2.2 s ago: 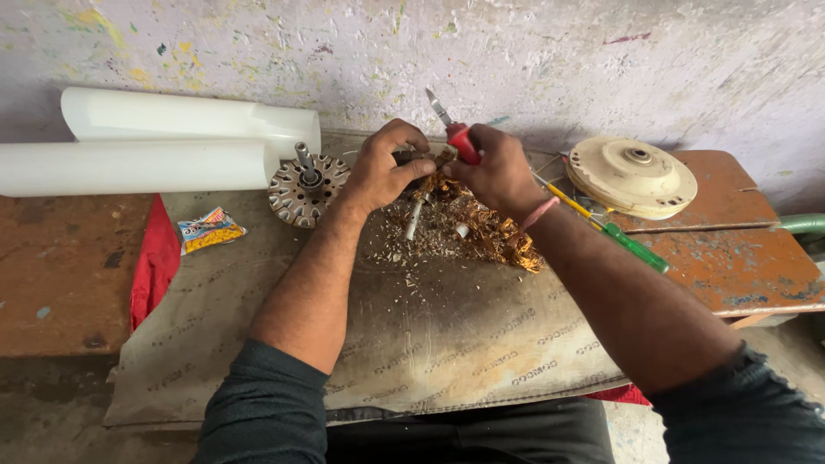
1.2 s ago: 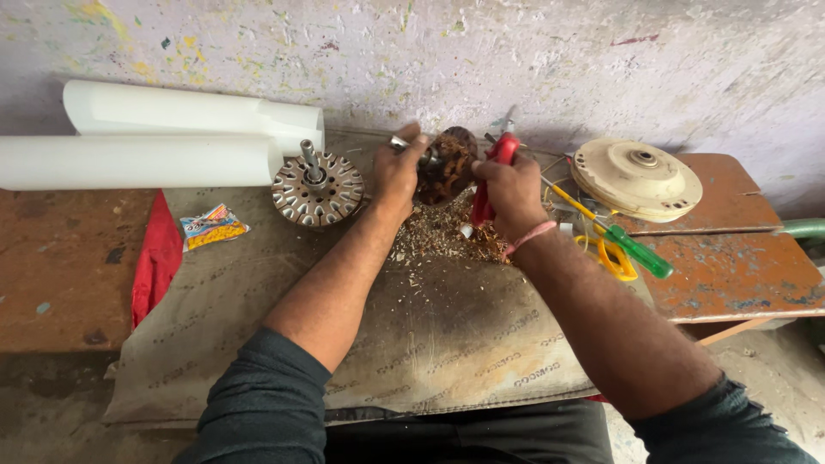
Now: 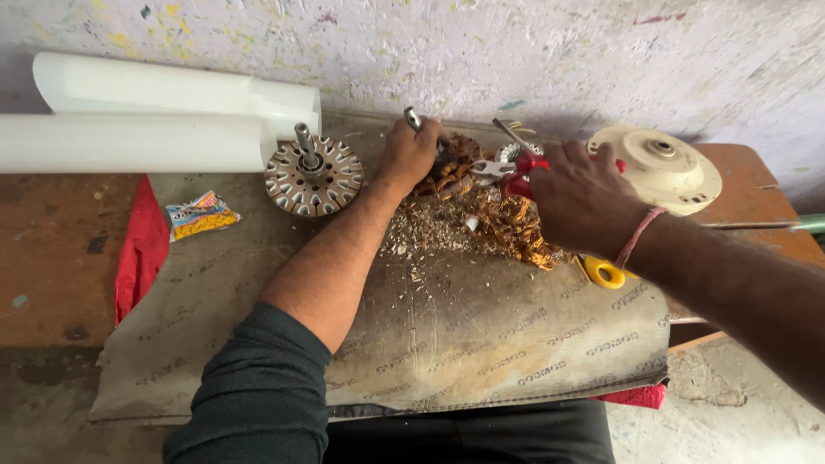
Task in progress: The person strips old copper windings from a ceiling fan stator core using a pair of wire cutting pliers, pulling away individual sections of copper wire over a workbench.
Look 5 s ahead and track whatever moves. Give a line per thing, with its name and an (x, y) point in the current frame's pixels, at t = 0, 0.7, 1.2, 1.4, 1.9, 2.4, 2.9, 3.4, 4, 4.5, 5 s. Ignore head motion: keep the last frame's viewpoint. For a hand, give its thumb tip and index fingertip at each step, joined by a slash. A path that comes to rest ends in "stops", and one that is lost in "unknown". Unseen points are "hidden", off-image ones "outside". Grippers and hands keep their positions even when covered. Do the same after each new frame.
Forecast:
fan stator core with old copper windings: (446, 165) (443, 167) (445, 165) (447, 165) (427, 149) (432, 152) (443, 148) (446, 154) (448, 152) (457, 167) (454, 162)
red-handled cutting pliers: (526, 171) (522, 174) (522, 171) (518, 173) (499, 180) (511, 150) (497, 145) (506, 143) (503, 167) (559, 196) (610, 156)
left hand: (433, 122)/(441, 140) (427, 122)/(440, 137) (429, 121)/(441, 130) (428, 121)/(440, 131) (409, 97)/(421, 121) (413, 85)/(369, 75) (451, 153)/(440, 127) (438, 148)/(438, 129) (455, 153)/(447, 134) (463, 175)/(462, 150) (455, 170)/(448, 150)
right hand: (556, 205)/(524, 182) (549, 212)/(529, 182) (542, 208)/(539, 186) (535, 205)/(541, 183) (484, 193)/(488, 209) (493, 148)/(497, 179) (482, 141)/(486, 167) (537, 175)/(503, 158) (492, 171)/(486, 183) (539, 224)/(549, 214) (604, 168)/(626, 171)

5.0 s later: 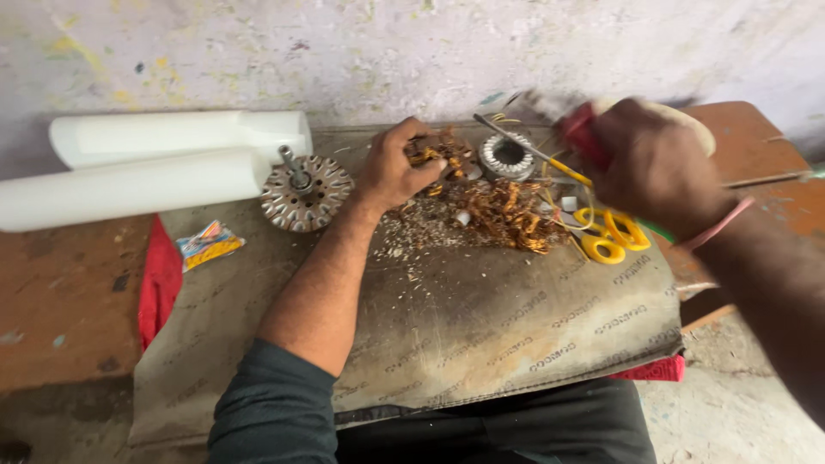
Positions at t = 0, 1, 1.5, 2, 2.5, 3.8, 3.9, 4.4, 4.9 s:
fan stator core with old copper windings: (440, 159) (434, 152) (440, 152) (436, 155) (457, 174) (443, 165) stops
red-handled cutting pliers: (583, 131) (522, 216) (522, 216) (536, 203) (544, 173) (506, 180) (509, 182) (513, 151) (501, 148)
left hand: (441, 166)/(433, 148) (435, 159)/(429, 142) (437, 159)/(430, 139) (443, 159)/(440, 142) (475, 193)/(460, 173) (465, 182)/(445, 125) (465, 180)/(442, 121) (466, 184)/(450, 115) (468, 188)/(450, 111)
right hand: (580, 145)/(603, 145) (477, 223)/(481, 193) (490, 238)/(495, 206) (542, 223)/(548, 204) (557, 203)/(551, 184) (500, 202)/(500, 212) (508, 215)/(502, 206) (558, 180)/(549, 170) (536, 163)/(535, 157)

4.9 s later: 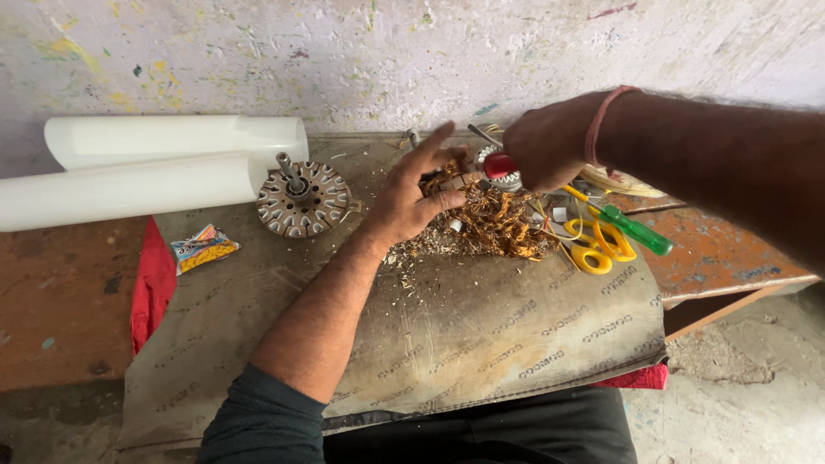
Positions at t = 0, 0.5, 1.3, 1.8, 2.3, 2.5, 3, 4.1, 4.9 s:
red-handled cutting pliers: (500, 165) (487, 184) (501, 184) (494, 184) (498, 183) (488, 179) (496, 169) (502, 193) (489, 191)
left hand: (467, 204)/(449, 127) (445, 175)/(434, 144) (443, 179)/(436, 141) (460, 186)/(450, 154) (479, 196)/(459, 173) (465, 181)/(444, 170) (442, 173)/(435, 164) (452, 187)/(443, 171) (442, 171)/(435, 164)
right hand: (535, 180)/(533, 174) (487, 222)/(492, 200) (534, 220)/(524, 206) (523, 224)/(522, 210) (520, 218)/(526, 215) (510, 220)/(503, 207) (505, 216)/(510, 217) (524, 241)/(529, 201) (483, 201)/(477, 206)

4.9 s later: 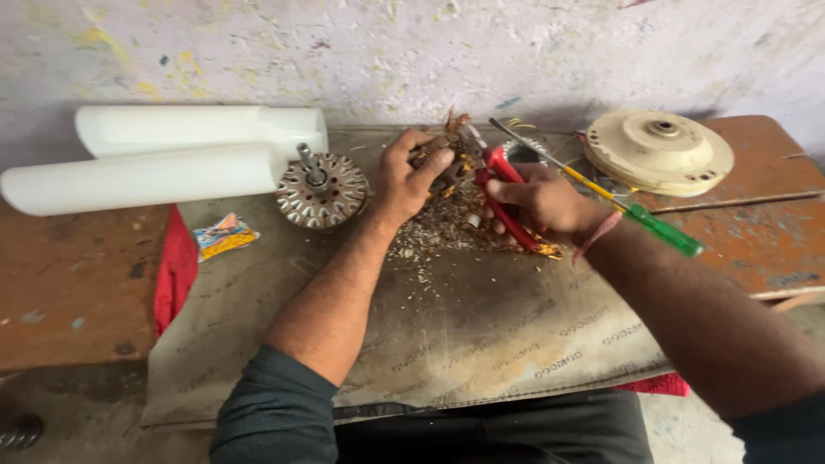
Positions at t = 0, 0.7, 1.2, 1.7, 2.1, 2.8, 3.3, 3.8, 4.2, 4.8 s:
fan stator core with old copper windings: (441, 157) (454, 168) (459, 171) (445, 164) (441, 167) (435, 165) (430, 161) (432, 159) (441, 154) (438, 150)
red-handled cutting pliers: (498, 175) (518, 182) (513, 175) (521, 186) (511, 198) (514, 191) (563, 179) (488, 100) (470, 110) (466, 111)
left hand: (449, 155)/(443, 149) (476, 178)/(455, 162) (486, 181)/(465, 165) (455, 175)/(450, 162) (453, 178)/(449, 162) (444, 174)/(439, 161) (433, 153)/(431, 150) (418, 134)/(422, 128) (438, 140)/(431, 108) (446, 145)/(440, 129)
right hand: (491, 187)/(485, 192) (524, 217)/(540, 190) (512, 211)/(529, 197) (545, 210)/(515, 203) (516, 228)/(501, 217) (522, 191)/(498, 195) (579, 200)/(574, 181) (469, 125)/(475, 111) (456, 136)/(458, 124) (452, 141)/(458, 129)

